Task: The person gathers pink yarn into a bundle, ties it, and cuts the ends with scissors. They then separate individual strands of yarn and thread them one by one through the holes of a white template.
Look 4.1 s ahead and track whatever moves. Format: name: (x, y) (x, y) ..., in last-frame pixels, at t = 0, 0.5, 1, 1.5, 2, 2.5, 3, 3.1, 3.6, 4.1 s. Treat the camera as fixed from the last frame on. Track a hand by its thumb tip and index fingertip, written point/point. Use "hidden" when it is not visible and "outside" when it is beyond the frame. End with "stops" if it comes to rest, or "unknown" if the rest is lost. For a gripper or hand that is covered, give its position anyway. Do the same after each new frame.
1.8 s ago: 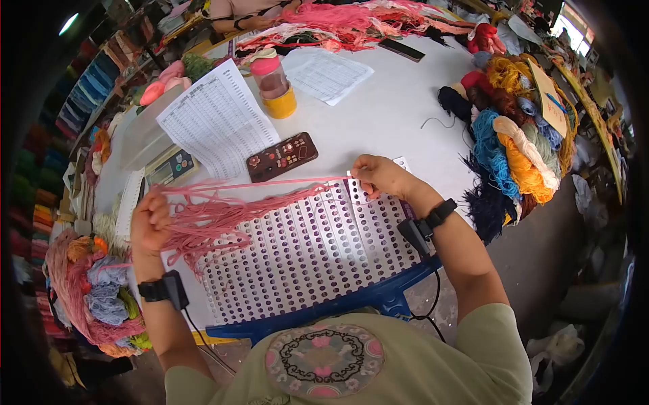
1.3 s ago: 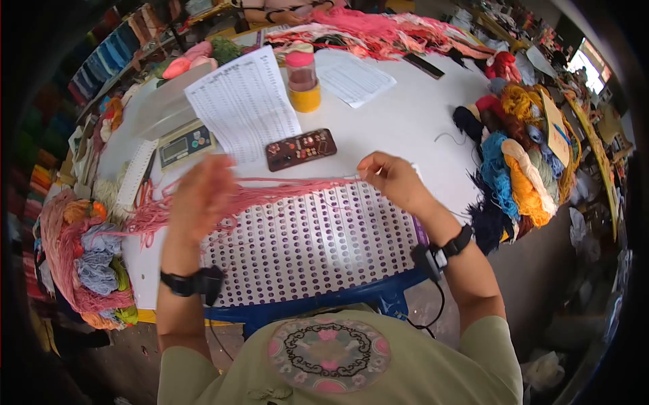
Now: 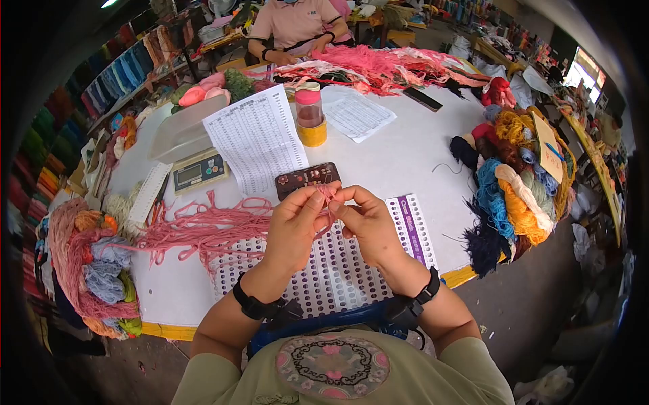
pink yarn strand: (327, 199) (329, 200) (328, 201) (327, 208) (343, 237) (236, 265) (372, 204) (373, 202) (376, 198) (367, 196)
left hand: (319, 194)/(332, 190) (322, 195)/(333, 191) (322, 196)/(332, 193) (308, 194)/(323, 195) (131, 213)/(131, 217) (170, 189)/(168, 192) (373, 206)/(369, 204) (374, 206)/(370, 200) (379, 204)/(381, 206) (367, 195)/(368, 202)
right hand: (333, 203)/(331, 203) (340, 203)/(337, 202) (339, 201)/(336, 202) (346, 211)/(343, 216) (535, 197)/(533, 199) (491, 189)/(489, 183) (384, 205)/(383, 206) stops

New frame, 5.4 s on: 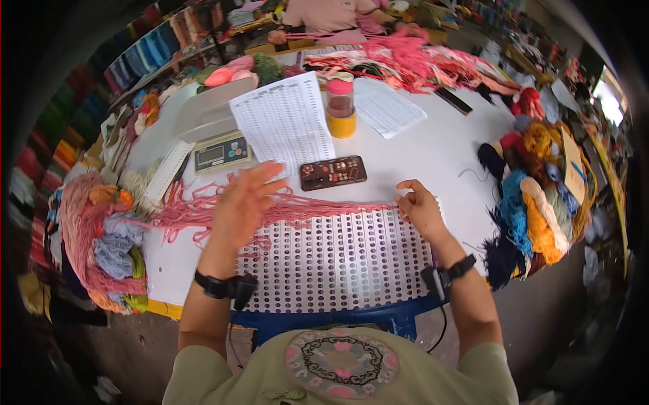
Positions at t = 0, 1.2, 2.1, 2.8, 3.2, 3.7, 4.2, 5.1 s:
pink yarn strand: hidden (338, 193) (384, 237) (407, 202) (410, 198) (405, 198) (421, 207) (357, 201)
left hand: (240, 168)/(272, 165) (326, 184)/(354, 175) (152, 183)/(159, 179) (405, 204)/(405, 203) (410, 202)/(410, 201) (402, 197)/(401, 200) (421, 211)/(427, 215) (300, 187)/(304, 203)
right hand: (394, 199)/(393, 196) (340, 205)/(337, 206) (558, 213)/(554, 217) (417, 206)/(416, 204) (420, 202)/(417, 202) (418, 204)/(414, 201) (419, 208)/(415, 198) (408, 201)/(407, 205)

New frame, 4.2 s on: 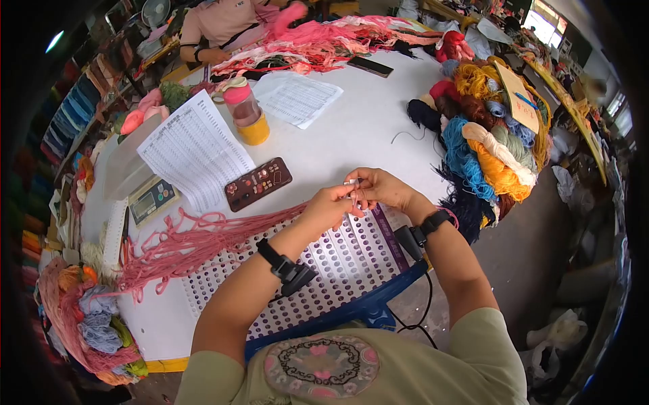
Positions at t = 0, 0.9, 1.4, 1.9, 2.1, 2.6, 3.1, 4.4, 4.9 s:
dark pink yarn skein: (73, 330) (73, 330) (73, 330) (73, 330) (73, 330) (75, 332) (96, 299) (223, 269) (237, 286)
pink yarn strand: (354, 192) (281, 211) (229, 210) hidden hidden hidden hidden hidden hidden
left hand: (354, 197)/(362, 198) (216, 219)/(225, 233) (121, 212)/(134, 212) (156, 260)/(191, 230) (136, 281)/(145, 264) (72, 296)/(66, 284) (86, 280)/(87, 271) (195, 254)/(203, 233) (171, 352)/(173, 355)
right hand: (352, 194)/(346, 184) (339, 189)/(340, 194) (346, 191)/(349, 191) (180, 263)/(181, 262) (200, 251)/(201, 256) (238, 202)/(232, 213) (196, 250)/(182, 251) (267, 213)/(266, 221) (329, 155)/(330, 160)

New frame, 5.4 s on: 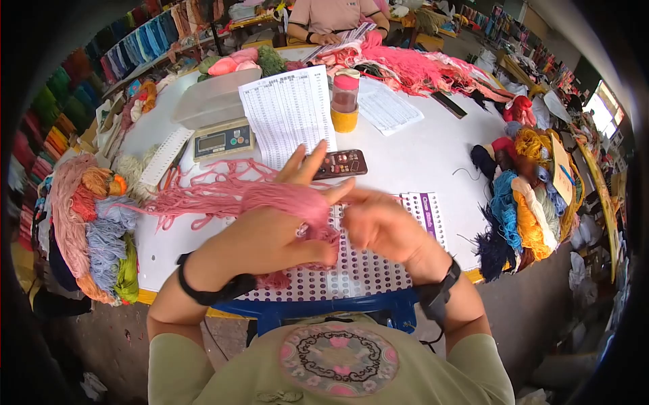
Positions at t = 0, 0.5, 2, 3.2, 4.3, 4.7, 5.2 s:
dark pink yarn skein: (299, 215) (333, 212) (324, 198) (351, 189) (364, 189) (360, 188) (365, 186)
pink yarn strand: hidden hidden (460, 187) (422, 189) (429, 192) (420, 184) (417, 190)
left hand: (335, 241)/(343, 181) (321, 154)/(343, 157) (236, 138)/(236, 145) (422, 193)/(422, 195) (431, 196)/(435, 190) (419, 186)/(417, 176) (420, 177)/(418, 182)
right hand: (351, 208)/(330, 201) (384, 185)/(373, 178) (520, 198)/(514, 197) (427, 193)/(423, 192) stops

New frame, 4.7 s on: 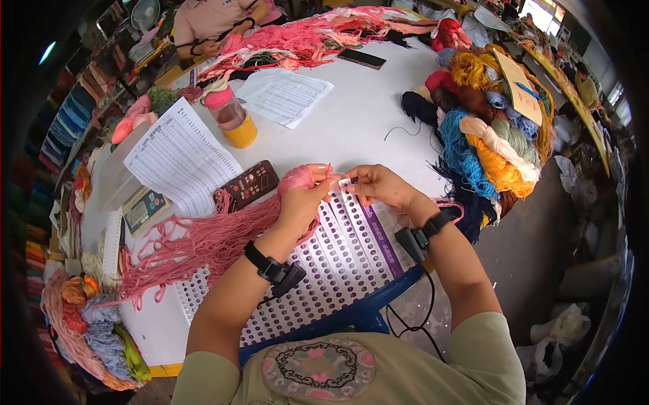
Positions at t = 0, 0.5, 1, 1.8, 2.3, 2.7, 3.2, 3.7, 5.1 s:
dark pink yarn skein: (262, 218) (261, 217) (257, 221) (267, 216) (265, 218) (255, 220) (251, 236) (209, 248) (151, 336)
pink yarn strand: (337, 177) (336, 186) (332, 190) (346, 189) (351, 188) (333, 191) (306, 195) (293, 201) hidden
left hand: (334, 182)/(331, 169) (328, 173)/(330, 178) (318, 181)/(324, 177) (354, 201)/(356, 189) (349, 190)/(356, 198) (309, 193)/(310, 206) (234, 197)/(243, 208) (230, 224)/(246, 234) (136, 322)/(107, 309)
right hand: (348, 189)/(344, 183) (348, 187)/(345, 183) (346, 189)/(346, 185) (343, 190)/(344, 181) (351, 176)/(347, 188) (350, 182)/(348, 185) (348, 182)/(347, 183) (349, 185)/(348, 185) (180, 331)/(188, 324)

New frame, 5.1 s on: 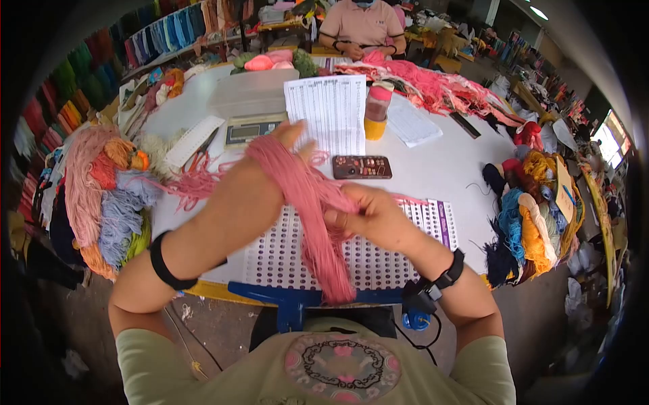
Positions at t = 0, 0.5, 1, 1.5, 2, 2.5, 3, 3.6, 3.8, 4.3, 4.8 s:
dark pink yarn skein: (309, 202) (332, 232) (403, 177) (493, 123) (462, 154) (462, 160) stops
large light pink yarn skein: (83, 182) (83, 182) (83, 182) (83, 182) (83, 182) (77, 181) (50, 116) (199, 194) (269, 191) (305, 225) (301, 236)
left hand: (300, 183)/(329, 142) (292, 237)/(293, 232) (327, 190)/(334, 153) (276, 242)/(281, 236) (198, 235)/(191, 218) (86, 198)/(79, 196) unknown
right hand: (328, 218)/(333, 218) (354, 211)/(357, 210) (425, 140)/(419, 122) (510, 80)/(510, 75) (428, 179)/(426, 157) (358, 100)/(322, 77) (242, 199)/(212, 168) (296, 229)/(275, 182) (398, 184)/(360, 173) (343, 174)/(302, 173) (424, 248)/(423, 233)

